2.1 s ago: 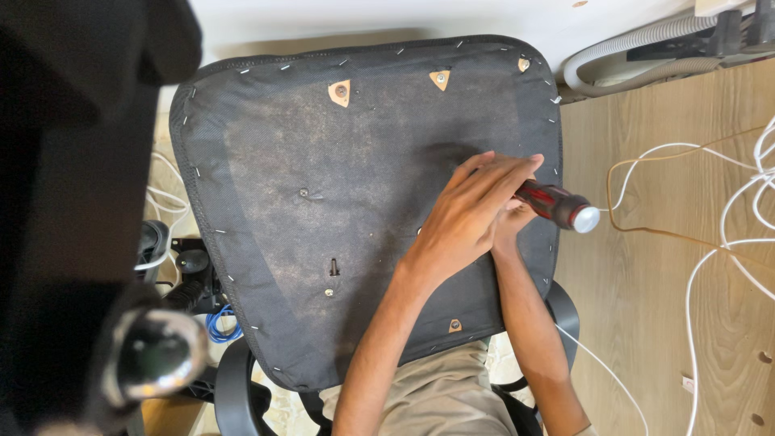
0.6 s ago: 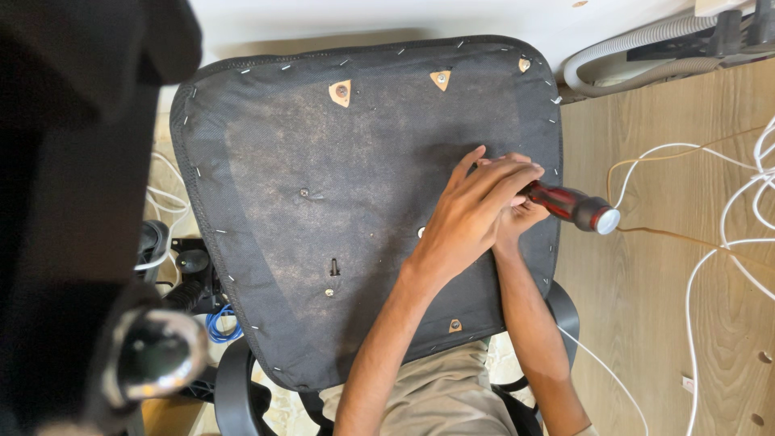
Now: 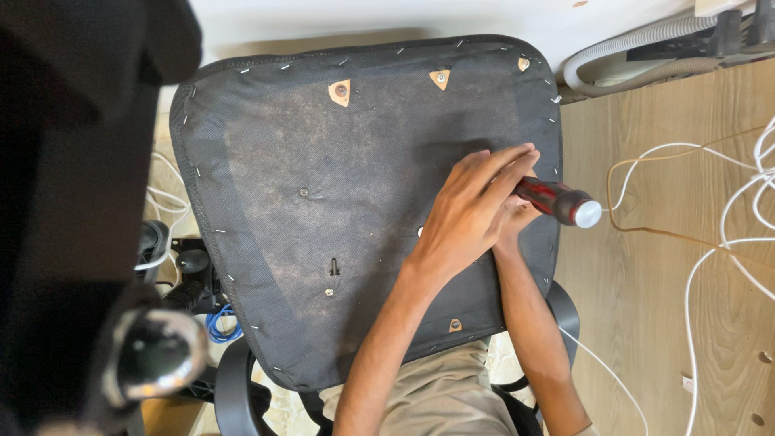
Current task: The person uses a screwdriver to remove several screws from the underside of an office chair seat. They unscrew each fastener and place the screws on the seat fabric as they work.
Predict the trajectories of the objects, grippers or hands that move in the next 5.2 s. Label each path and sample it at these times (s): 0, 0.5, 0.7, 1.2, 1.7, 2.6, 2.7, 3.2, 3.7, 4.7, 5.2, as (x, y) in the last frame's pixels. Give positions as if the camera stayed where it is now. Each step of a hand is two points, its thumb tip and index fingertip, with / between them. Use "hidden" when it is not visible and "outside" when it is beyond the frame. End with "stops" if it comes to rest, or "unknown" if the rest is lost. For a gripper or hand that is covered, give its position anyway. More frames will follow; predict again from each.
red and black screwdriver: (545, 196) (542, 198) (547, 200) (548, 196) (527, 208) (460, 183) (470, 188) (499, 194) (518, 192) (522, 187) (512, 192)
left hand: (516, 198)/(531, 152) (510, 197)/(513, 169) (518, 204)/(528, 165) (520, 201)/(529, 168) (505, 200)/(517, 167) (460, 175)/(461, 153) (459, 180)/(471, 153) (473, 190)/(491, 154) (483, 187)/(505, 153) (493, 189)/(505, 150) (493, 188)/(496, 157)
right hand: (489, 173)/(505, 160) (493, 173)/(493, 164) (498, 174)/(496, 167) (494, 174)/(492, 163) (483, 177)/(479, 162) (461, 161)/(462, 150) (455, 168)/(465, 153) (455, 185)/(468, 159) (473, 169)/(479, 158) (471, 170)/(484, 156) (473, 192)/(475, 156)

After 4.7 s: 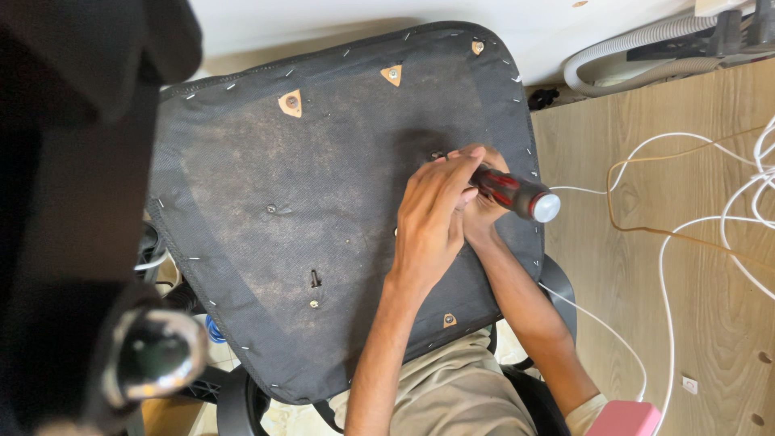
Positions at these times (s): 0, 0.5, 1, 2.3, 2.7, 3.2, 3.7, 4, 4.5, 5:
red and black screwdriver: (499, 187) (488, 192) (490, 201) (489, 208) (487, 201) (497, 214) (505, 198) (500, 197) (492, 223) (552, 194)
black office chair seat: (343, 207) (341, 209) (341, 209) (341, 209) (342, 208) (345, 208) (344, 209) (349, 211) (355, 213) (360, 214)
black screw: (437, 156) (433, 156) (433, 159) (433, 160) (435, 158) (439, 157) hidden hidden hidden (450, 165)
left hand: (470, 191)/(475, 151) (468, 190)/(468, 158) (457, 196)/(476, 163) (468, 202)/(468, 177) (471, 194)/(460, 190) (475, 204)/(490, 167) (470, 198)/(483, 170) (479, 198)/(474, 172) (481, 209)/(494, 172) (525, 208)/(527, 163)
right hand: (448, 171)/(461, 155) (450, 194)/(451, 157) (442, 182)/(455, 165) (440, 176)/(446, 168) (440, 180)/(452, 164) (447, 170)/(449, 166) (442, 173)/(447, 163) (454, 175)/(466, 162) (463, 178)/(466, 171) (499, 175)/(491, 161)

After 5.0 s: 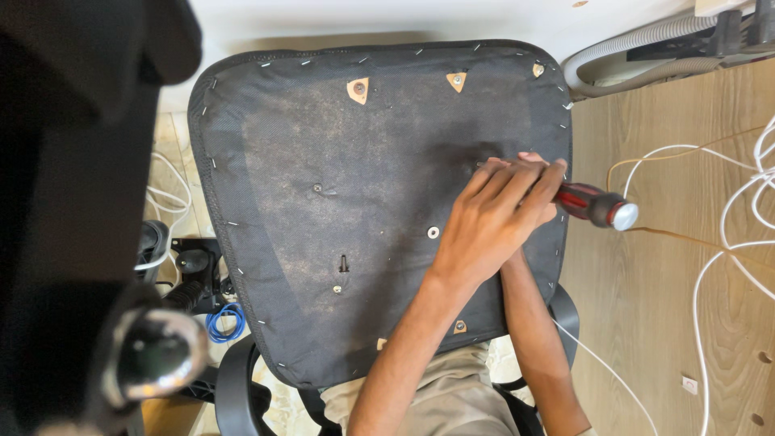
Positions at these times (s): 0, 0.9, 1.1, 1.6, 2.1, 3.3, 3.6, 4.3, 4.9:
red and black screwdriver: (576, 199) (570, 189) (586, 191) (580, 199) (589, 205) (572, 199) (570, 206) (525, 211) (550, 214)
left hand: (550, 210)/(558, 165) (528, 191)/(539, 162) (537, 198)/(553, 161) (545, 199)/(552, 171) (547, 204)/(563, 169) (534, 199)/(537, 172) (551, 212)/(566, 159) (511, 202)/(513, 178) (525, 209)/(537, 186)
right hand: (522, 178)/(515, 164) (505, 166)/(508, 166) (506, 172)/(510, 161) (500, 176)/(504, 164) (501, 176)/(505, 164) (491, 178)/(495, 166) (488, 178)/(492, 166) (484, 174)/(490, 163) (507, 178)/(496, 166)

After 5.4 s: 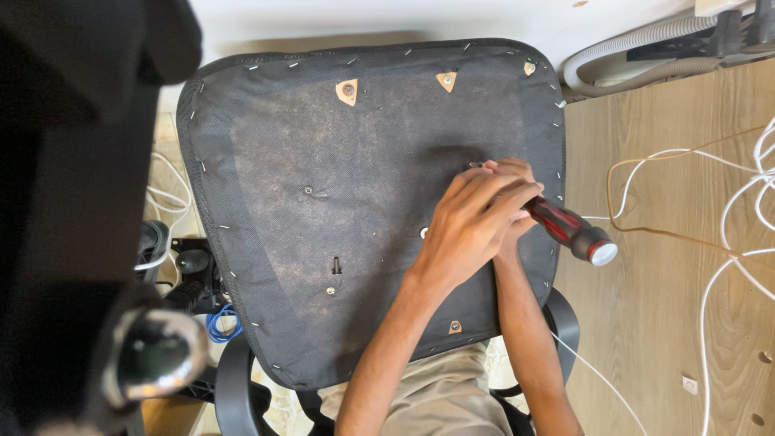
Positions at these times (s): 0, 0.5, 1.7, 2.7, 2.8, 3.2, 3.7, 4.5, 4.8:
red and black screwdriver: (553, 220) (547, 218) (594, 211) (609, 168) (609, 164) (608, 156) stops
left hand: (519, 214)/(534, 188) (531, 225)/(542, 176) (476, 178)/(485, 155) (481, 173)/(479, 145) (470, 171)/(482, 148) (477, 173)/(485, 150) (486, 172)/(478, 157) (478, 166)/(474, 157) (466, 176)/(477, 161)
right hand: (486, 178)/(487, 170) (486, 176)/(489, 170) (517, 179)/(518, 166) (525, 172)/(527, 167) (526, 169)/(526, 168) (530, 168)/(530, 166) stops

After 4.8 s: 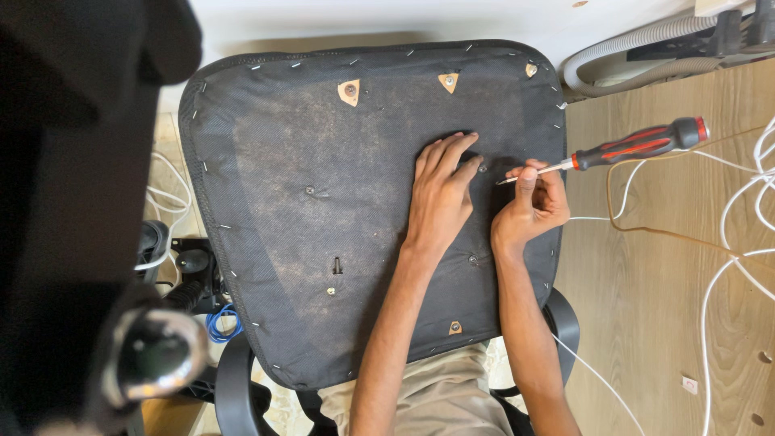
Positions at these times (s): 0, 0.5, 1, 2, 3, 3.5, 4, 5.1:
red and black screwdriver: (607, 153) (604, 152) (591, 144) (555, 128) (565, 129) (589, 138) (599, 151) (567, 129)
black office chair seat: (378, 206) (374, 207) (366, 208) (352, 210) (358, 207) (370, 209) (377, 211) (358, 208)
black screw: (482, 168) (479, 167) (468, 165) (446, 163) (456, 163) (476, 167) (482, 170) (453, 165)
left hand: (466, 176)/(476, 161) (465, 173)/(477, 160) (473, 164)/(466, 143) (442, 160)/(441, 153) (445, 168)/(460, 150) (469, 162)/(469, 157) (468, 171)/(481, 161) (435, 168)/(452, 154)
right hand: (528, 166)/(529, 162) (525, 167)/(526, 162) (512, 161)/(512, 156) (483, 156)/(483, 150) (493, 158)/(493, 150) (513, 160)/(514, 154) (523, 168)/(523, 162) (497, 155)/(495, 149)

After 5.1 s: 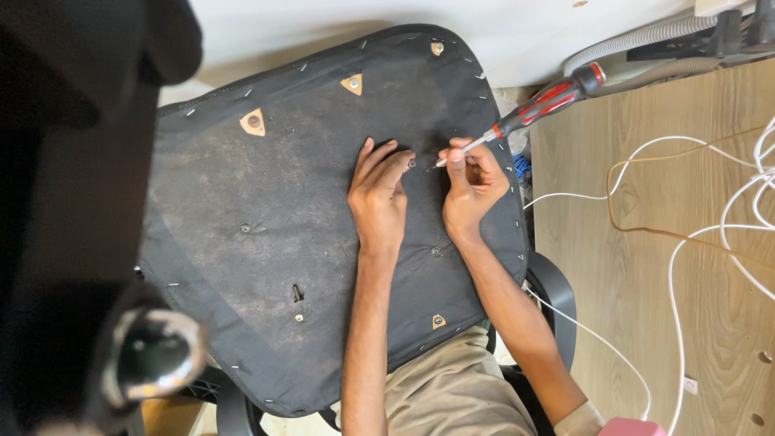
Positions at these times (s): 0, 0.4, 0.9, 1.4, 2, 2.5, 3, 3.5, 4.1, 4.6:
red and black screwdriver: (521, 116) (510, 109) (515, 111) (516, 112) (516, 107) (517, 110) (528, 123) (535, 161) (465, 171) (386, 215)
black office chair seat: (320, 216) (320, 216) (321, 216) (321, 216) (321, 216) (322, 215) (327, 217) (340, 221) (350, 221) (365, 219)
black screw: (412, 162) (407, 163) (409, 164) (411, 160) (412, 160) (404, 175) (410, 198) (405, 226) (399, 259) hidden
left hand: (394, 167)/(409, 152) (396, 164)/(405, 149) (400, 166)/(408, 144) (413, 154)/(402, 153) (410, 155)/(406, 151) (400, 178)/(403, 164) (402, 203)/(409, 194) (425, 225)/(423, 212) (289, 206)/(282, 198) (275, 223)/(283, 193)
right hand: (453, 149)/(453, 142) (445, 146)/(446, 138) (448, 147)/(448, 139) (449, 147)/(449, 139) (449, 145)/(449, 137) (450, 147)/(450, 139) (454, 156)/(456, 149) (453, 184)/(457, 176) (392, 200)/(397, 192) (337, 212)/(333, 217)

